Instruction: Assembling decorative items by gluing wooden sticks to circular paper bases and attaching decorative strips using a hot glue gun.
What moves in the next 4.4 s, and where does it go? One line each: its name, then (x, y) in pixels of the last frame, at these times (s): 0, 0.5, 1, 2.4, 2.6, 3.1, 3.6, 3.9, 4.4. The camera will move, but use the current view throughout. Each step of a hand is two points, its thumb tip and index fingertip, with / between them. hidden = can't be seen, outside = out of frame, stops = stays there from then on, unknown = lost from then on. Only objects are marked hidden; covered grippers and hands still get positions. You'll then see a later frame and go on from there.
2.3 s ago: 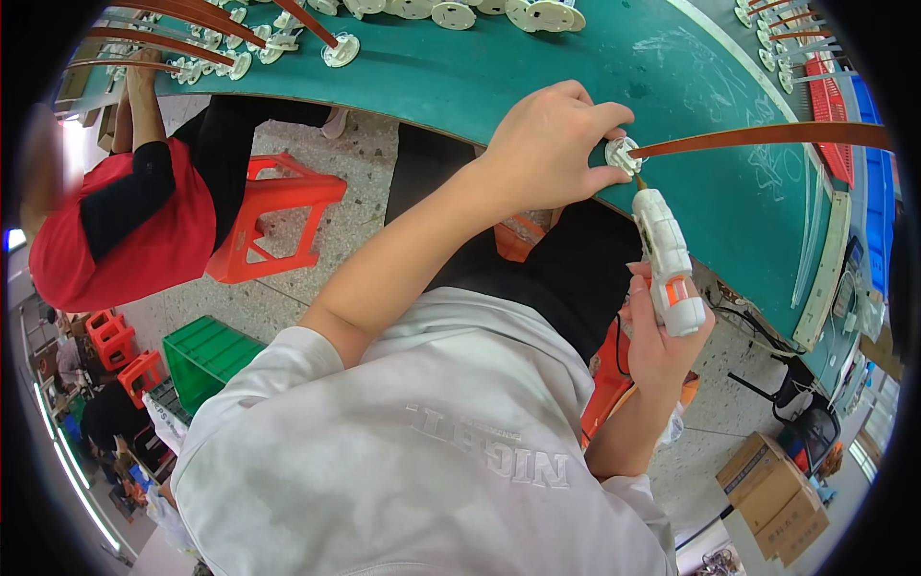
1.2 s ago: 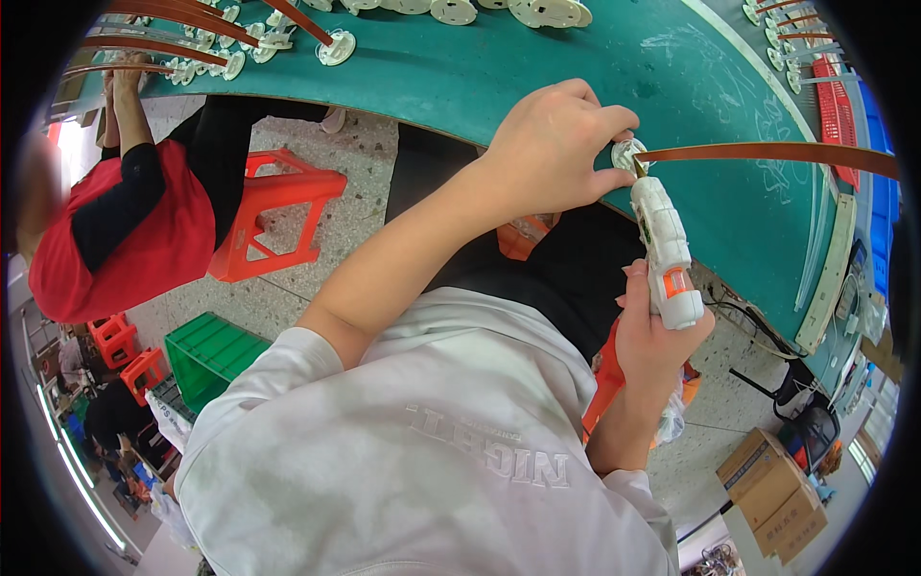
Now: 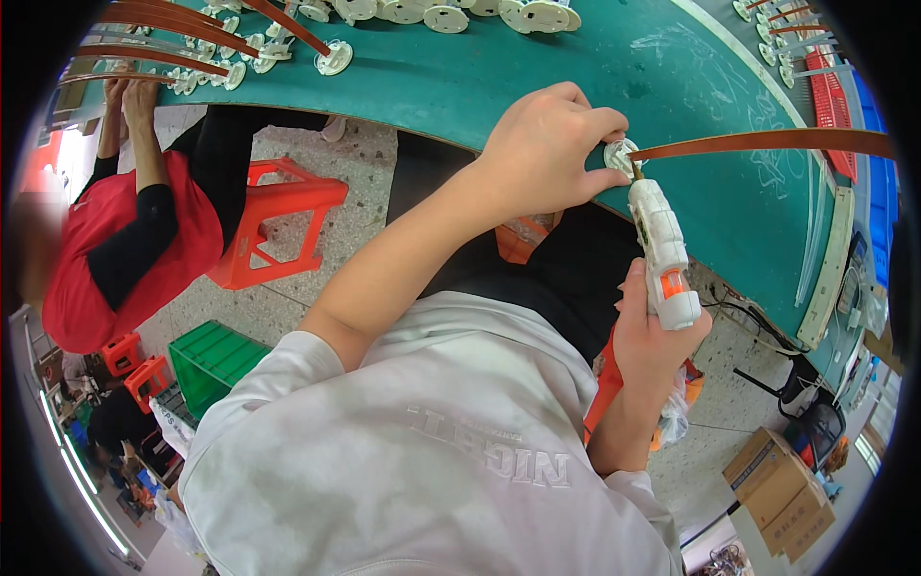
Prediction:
white hot glue gun: (663, 251) (664, 257) (661, 261) (745, 167) stops
brown and white strip on round base: (763, 140) (767, 142) (769, 139) (809, 169) (811, 153) (848, 124) hidden hidden hidden
left hand: (608, 176)/(617, 134) (611, 178)/(618, 134) (612, 178)/(618, 134) (610, 183)/(617, 140) (613, 185)/(620, 138) (622, 193)/(635, 103) (624, 199)/(630, 127) (629, 204)/(633, 134) (635, 194)/(630, 131)
right hand: (634, 264)/(636, 270) (637, 267)/(637, 275) (635, 274)/(639, 273) (700, 199)/(728, 171) (644, 161)/(655, 138) (715, 123)/(717, 120) (763, 20)/(763, 29) (762, 22)/(763, 38) outside/(638, 12)

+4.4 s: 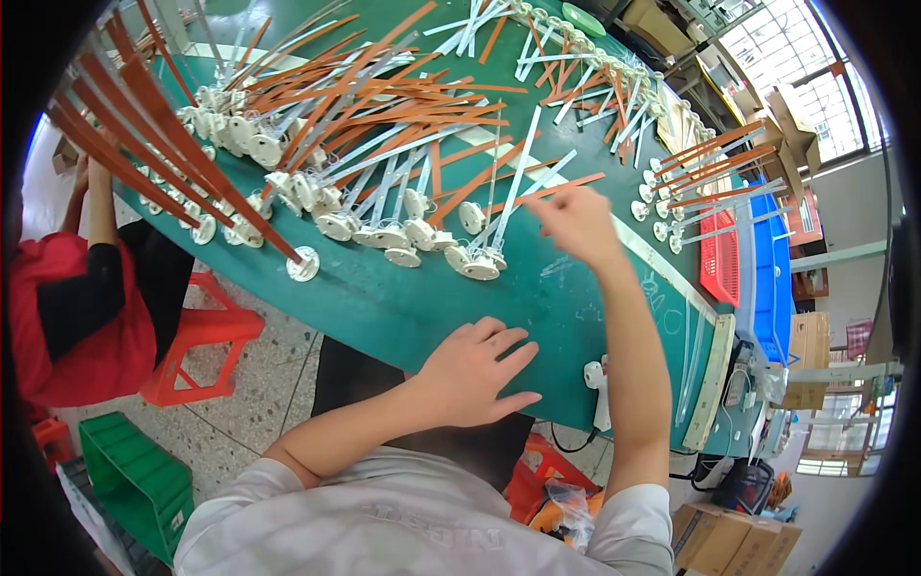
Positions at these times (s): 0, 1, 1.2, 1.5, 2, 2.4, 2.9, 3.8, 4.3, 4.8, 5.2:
white hot glue gun: (597, 377) (597, 377) (597, 377) (597, 377) (609, 372) (632, 392) (577, 436) (560, 423) stops
brown and white strip on round base: hidden (596, 328) (646, 351) (637, 355) (627, 327) (624, 315) (619, 324) (622, 341) stops
left hand: (530, 394)/(530, 348) (526, 372)/(527, 336) (525, 374)/(535, 340) (524, 373)/(531, 339) (518, 372)/(539, 322) (520, 372)/(542, 323) (516, 371)/(538, 333) (521, 373)/(536, 342) unknown
right hand: (537, 198)/(553, 222) (552, 345)/(556, 337) (550, 360)/(554, 350) (548, 372)/(549, 356) (600, 397)/(630, 368) (620, 414)/(630, 392) (550, 454)/(550, 433) (520, 434)/(537, 436) (526, 429)/(536, 431) (530, 423)/(542, 416) (528, 425)/(541, 425)

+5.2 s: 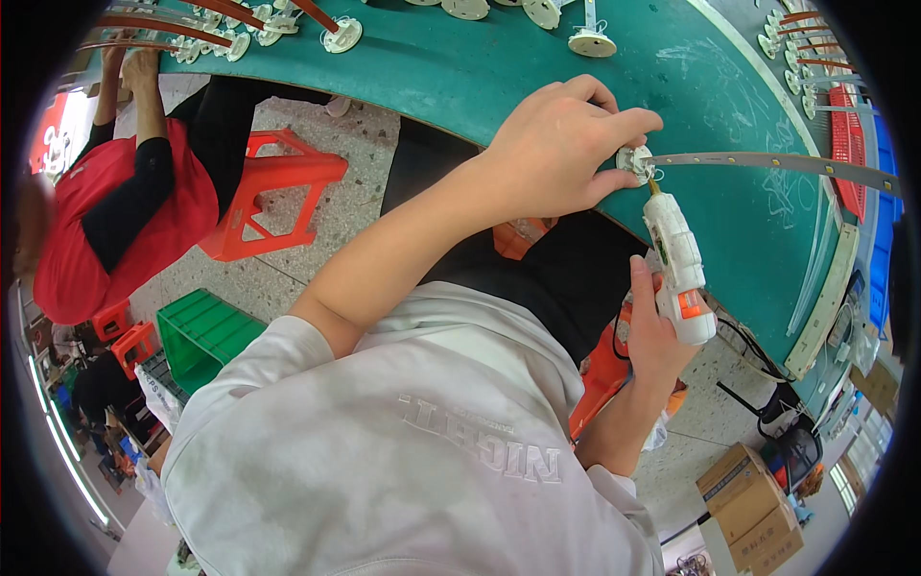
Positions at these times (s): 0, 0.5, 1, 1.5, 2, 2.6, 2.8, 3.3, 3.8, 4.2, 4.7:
brown and white strip on round base: (767, 160) (766, 160) (767, 156) (762, 139) (713, 110) (708, 118) (706, 111) (665, 92) (736, 115) stops
left hand: (627, 179)/(655, 129) (622, 179)/(655, 131) (623, 179)/(655, 130) (624, 185)/(664, 136) (617, 169)/(658, 109) (606, 174)/(668, 134) (611, 181)/(663, 130) (600, 170)/(672, 136) (597, 167)/(656, 141) (596, 164)/(634, 151) (596, 166)/(632, 153)
right hand: (633, 261)/(648, 269) (630, 260)/(644, 281) (634, 264)/(647, 279) (629, 263)/(643, 278) (628, 259)/(639, 269) (623, 264)/(636, 266) (620, 265)/(633, 267) (647, 270)/(636, 266) (656, 278)/(641, 271) (638, 264)/(633, 256) (633, 264)/(631, 257)

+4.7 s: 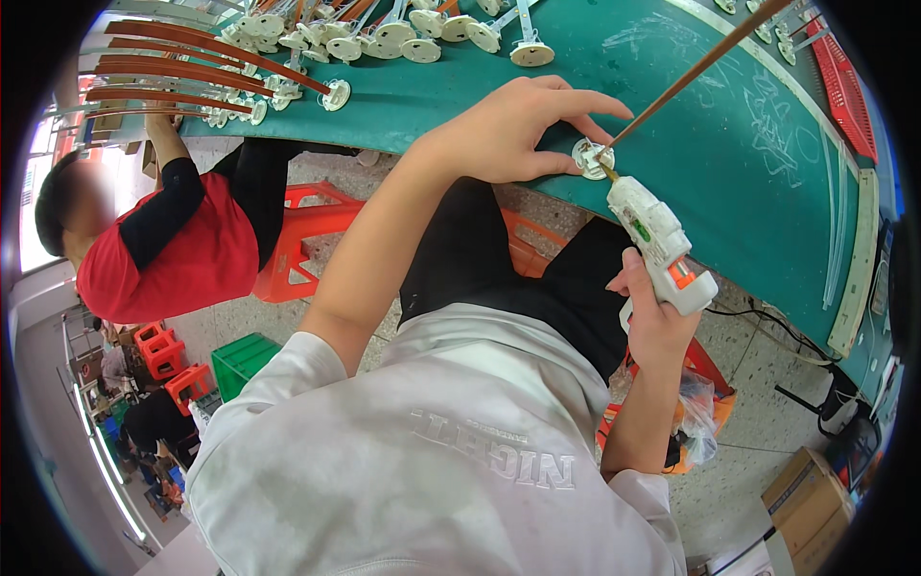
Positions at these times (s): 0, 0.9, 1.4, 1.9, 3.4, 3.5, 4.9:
white hot glue gun: (658, 242) (659, 236) (662, 243) (743, 205) (713, 180) stops
brown and white strip on round base: (691, 75) (678, 75) (663, 77) (724, 65) hidden hidden hidden
left hand: (570, 165)/(600, 143) (574, 169)/(630, 117) (574, 169)/(629, 117) (580, 168)/(624, 111) (593, 189)/(622, 119) (594, 190)/(622, 120) (591, 179)/(607, 129)
right hand: (626, 253)/(627, 248) (626, 252)/(630, 246) (629, 260)/(632, 256) (717, 216)/(735, 219) outside outside (802, 91)/(809, 103)

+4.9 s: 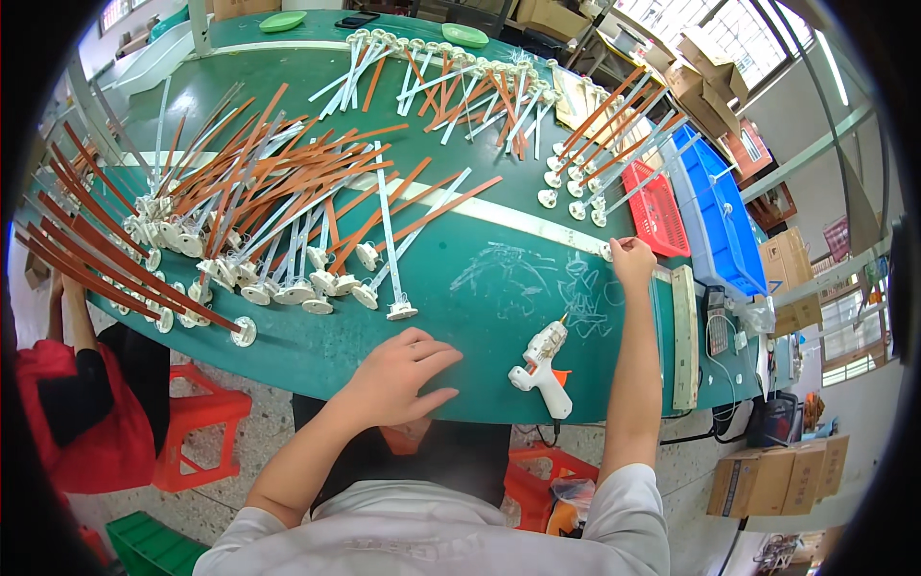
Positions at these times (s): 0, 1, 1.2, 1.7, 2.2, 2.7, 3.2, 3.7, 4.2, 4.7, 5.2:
bunch of strips on round bases: (607, 115) (607, 115) (607, 115) (607, 115) (621, 125) (612, 66) (496, 82) (494, 108) (505, 88) stops
left hand: (451, 394)/(459, 358) (463, 368)/(467, 364) (562, 148)/(553, 115) (587, 167)/(580, 100) (638, 143)/(627, 105) (630, 58)/(622, 67) (489, 96)/(493, 93) (475, 86)/(505, 97) (587, 176)/(615, 134) (602, 186)/(636, 137) (637, 194)/(650, 157)
right hand: (613, 239)/(620, 244) (540, 255)/(547, 257) (549, 255)/(551, 256) (554, 269)/(557, 268) (554, 275)/(558, 273) (565, 271)/(562, 274) (571, 265)/(562, 272) (561, 262)/(559, 267) stops

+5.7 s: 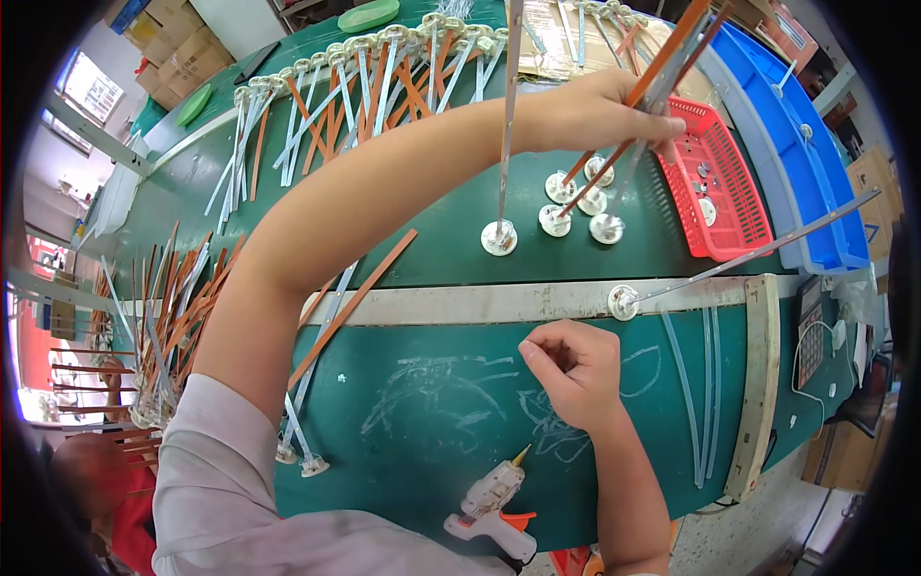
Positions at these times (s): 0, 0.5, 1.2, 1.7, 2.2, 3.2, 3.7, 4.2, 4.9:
brown and white strip on round base: (509, 115) (509, 115) (541, 143) (535, 125) (543, 129) (417, 73) hidden hidden hidden
bunch of strips on round bases: (633, 122) (574, 117) (578, 123) (579, 106) (597, 128) (468, 62) (295, 84) (288, 118) (274, 137)
left hand: (678, 132)/(667, 144) (591, 1)/(615, 16) (603, 86)/outside (615, 44)/(606, 59) (616, 35)/(622, 81) outside (311, 76)/(311, 70) (311, 121)/(305, 118) (290, 115)/(294, 106)
right hand: (527, 347)/(533, 348) (528, 340)/(532, 342) (525, 335)/(528, 338) (516, 332)/(522, 332) (504, 325)/(512, 322) (507, 320)/(515, 317) (519, 331)/(527, 333) (546, 336)/(550, 339) (527, 324)/(535, 326)

